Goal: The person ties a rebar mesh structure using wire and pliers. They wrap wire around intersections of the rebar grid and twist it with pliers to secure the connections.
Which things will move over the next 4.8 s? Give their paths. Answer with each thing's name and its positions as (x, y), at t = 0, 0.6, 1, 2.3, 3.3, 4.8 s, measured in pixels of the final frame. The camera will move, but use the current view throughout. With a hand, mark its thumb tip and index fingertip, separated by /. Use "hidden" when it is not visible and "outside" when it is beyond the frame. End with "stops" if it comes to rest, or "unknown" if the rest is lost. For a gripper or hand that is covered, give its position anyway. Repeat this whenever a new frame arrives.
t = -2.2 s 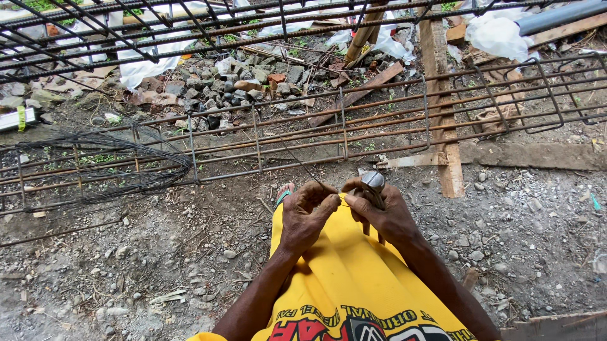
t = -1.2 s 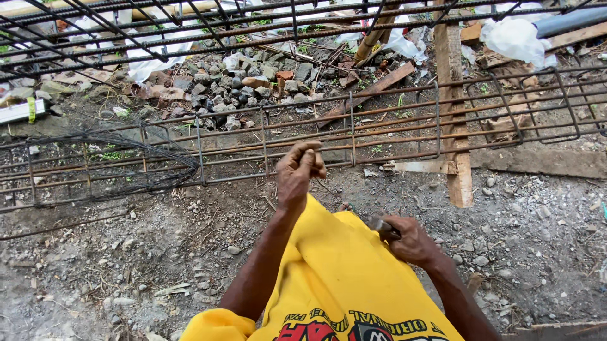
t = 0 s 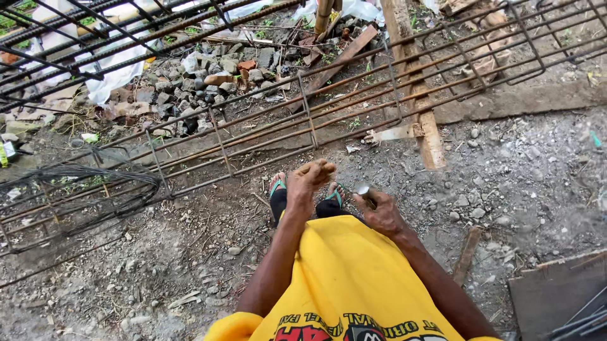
red-handled steel pliers: (367, 197) (416, 205) (408, 199) (375, 188) (375, 193) (343, 173)
short piece of thin tie wire: hidden (383, 183) (385, 187) (345, 179) hidden hidden
rectangular rebar stirrup: (307, 112) (305, 106) (294, 113) (292, 117) (292, 117) (284, 108)
left hand: (318, 164)/(324, 162) (316, 135)/(314, 140) (302, 140)/(300, 143) (292, 176)/(266, 160) (287, 159)/(238, 172) (297, 142)/(298, 147)
right hand: (354, 196)/(357, 201) (397, 204)/(397, 200) (390, 200)/(390, 196) (357, 191)/(359, 188) (362, 196)/(364, 201) (334, 173)/(332, 171)

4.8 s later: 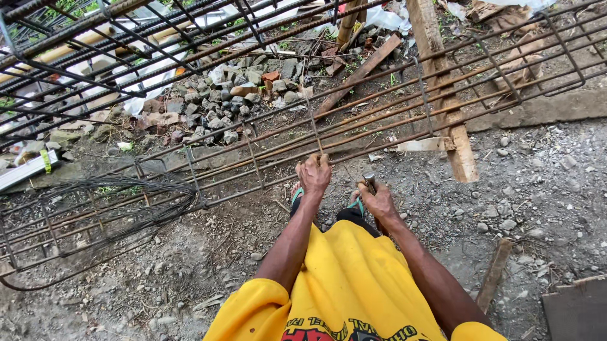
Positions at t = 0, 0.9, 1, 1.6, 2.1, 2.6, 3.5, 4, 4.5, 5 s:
red-handled steel pliers: (371, 186) (346, 172) (344, 171) (345, 181) (341, 182) (339, 183) (338, 178) (337, 180) (339, 183) (338, 187)
left hand: (324, 155)/(324, 160) (329, 163)/(320, 161) (330, 164)/(320, 159) (328, 165)/(321, 163) (323, 164)/(321, 165) (318, 164)/(320, 163) (321, 171)/(321, 171) (324, 171)/(321, 173) (326, 167)/(320, 161) (327, 166)/(321, 167)
right hand: (361, 186)/(359, 184) (337, 172)/(337, 174) (334, 171)/(335, 174) (332, 169)/(332, 174) (322, 168)/(325, 171) (323, 167)/(326, 175) (321, 168)/(324, 170) (321, 170)/(324, 171) (322, 176)/(324, 173) (324, 170)/(332, 174)

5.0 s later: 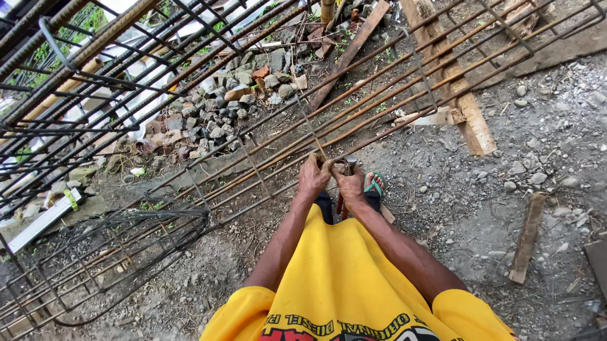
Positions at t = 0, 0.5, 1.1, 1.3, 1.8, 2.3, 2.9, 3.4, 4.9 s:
red-handled steel pliers: (346, 180) (342, 186) (350, 173) (351, 171) (350, 165) (349, 162) (346, 172) (341, 175) (340, 198)
left hand: (331, 161)/(325, 164) (331, 162)/(326, 164) (331, 162)/(324, 164) (330, 160)/(324, 164) (326, 159)/(321, 163) (325, 159)/(323, 163) (329, 162)/(332, 171) (337, 161)/(337, 171) (331, 163)/(329, 178)

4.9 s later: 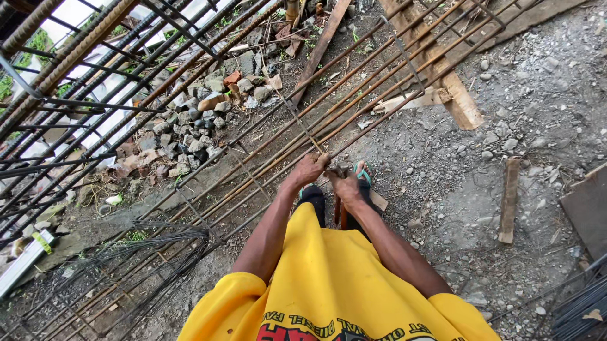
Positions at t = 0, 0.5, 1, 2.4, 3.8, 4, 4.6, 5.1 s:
red-handled steel pliers: (340, 192) (343, 199) (374, 185) (344, 188) (350, 191) (356, 195) (353, 193) (381, 183)
short piece of thin tie wire: (326, 168) (322, 179) (326, 165) (329, 166) (328, 168) (329, 165) (330, 166) (363, 171)
left hand: (326, 158)/(325, 174) (325, 160)/(321, 174) (331, 178)/(319, 178) (361, 171)/(335, 177) (356, 169)/(358, 184) (359, 169)/(359, 180) (358, 171)/(359, 185) (365, 169)/(379, 168)
right hand: (322, 168)/(329, 169) (326, 206)/(325, 194) (360, 186)/(367, 200) (339, 211)/(344, 190) (357, 225)/(362, 203) (370, 219)/(371, 218) (360, 226)/(366, 222) (389, 204)/(394, 210)

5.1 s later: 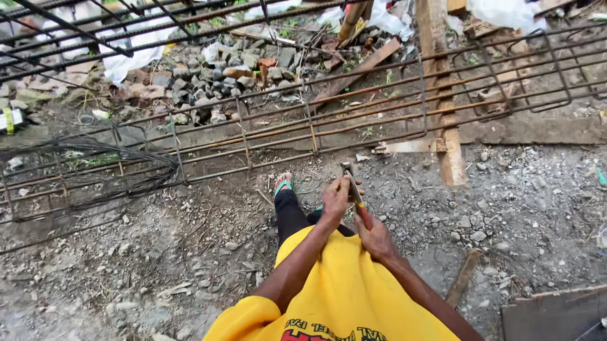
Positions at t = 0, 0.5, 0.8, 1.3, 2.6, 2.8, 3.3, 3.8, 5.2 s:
red-handled steel pliers: (356, 194) (398, 193) (418, 174) (339, 139) (323, 91) (323, 92) (318, 91) (323, 93) (322, 89)
short piece of thin tie wire: (345, 176) (369, 177) (353, 171) (315, 113) (306, 77) (305, 76) (299, 76) (303, 87) (292, 77)
left hand: (348, 175)/(360, 181) (358, 165)/(369, 162) (350, 165)/(360, 166) (318, 108)/(325, 117) (304, 81)/(307, 76) (306, 83)/(307, 74) (300, 67)/(302, 74) (299, 82)/(301, 80) (302, 98)/(296, 98)
right hand: (354, 215)/(357, 225) (385, 207)/(378, 191) (409, 167)/(406, 165) (324, 134)/(326, 142) (311, 93)/(311, 94) (311, 93)/(310, 93) (306, 91)/(309, 98) (310, 93)/(311, 99) (306, 88)/(310, 92)

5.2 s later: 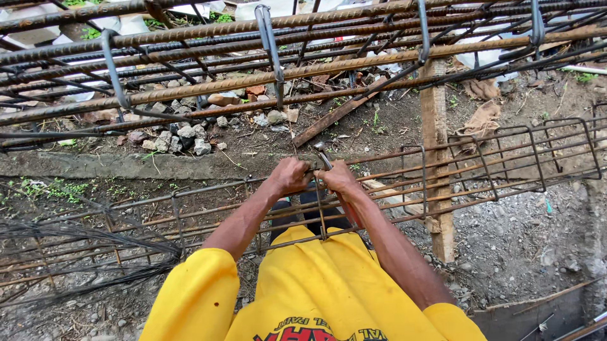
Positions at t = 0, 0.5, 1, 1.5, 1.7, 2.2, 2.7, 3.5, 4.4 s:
red-handled steel pliers: (333, 176) (333, 177) (334, 178) (333, 178) (332, 176) (340, 179) (342, 167) (338, 167) (366, 149)
short piece of thin tie wire: (301, 159) (303, 158) (309, 163) (306, 150) (307, 149) (313, 169) (316, 171) (314, 168) (321, 156)
left hand: (310, 178)/(304, 177) (309, 175)/(308, 159) (310, 163)/(311, 160) (307, 159)/(307, 158) (307, 160)/(309, 163) (314, 162)/(314, 163) (320, 169)/(311, 161) (321, 166)/(315, 166) (316, 153)/(317, 157)
right hand: (316, 174)/(320, 177) (318, 174)/(322, 178) (318, 174)/(321, 178) (317, 175)/(319, 180) (318, 176)/(319, 180) (320, 174)/(323, 180) (326, 165)/(327, 169) (334, 179)/(336, 180) (369, 156)/(365, 151)

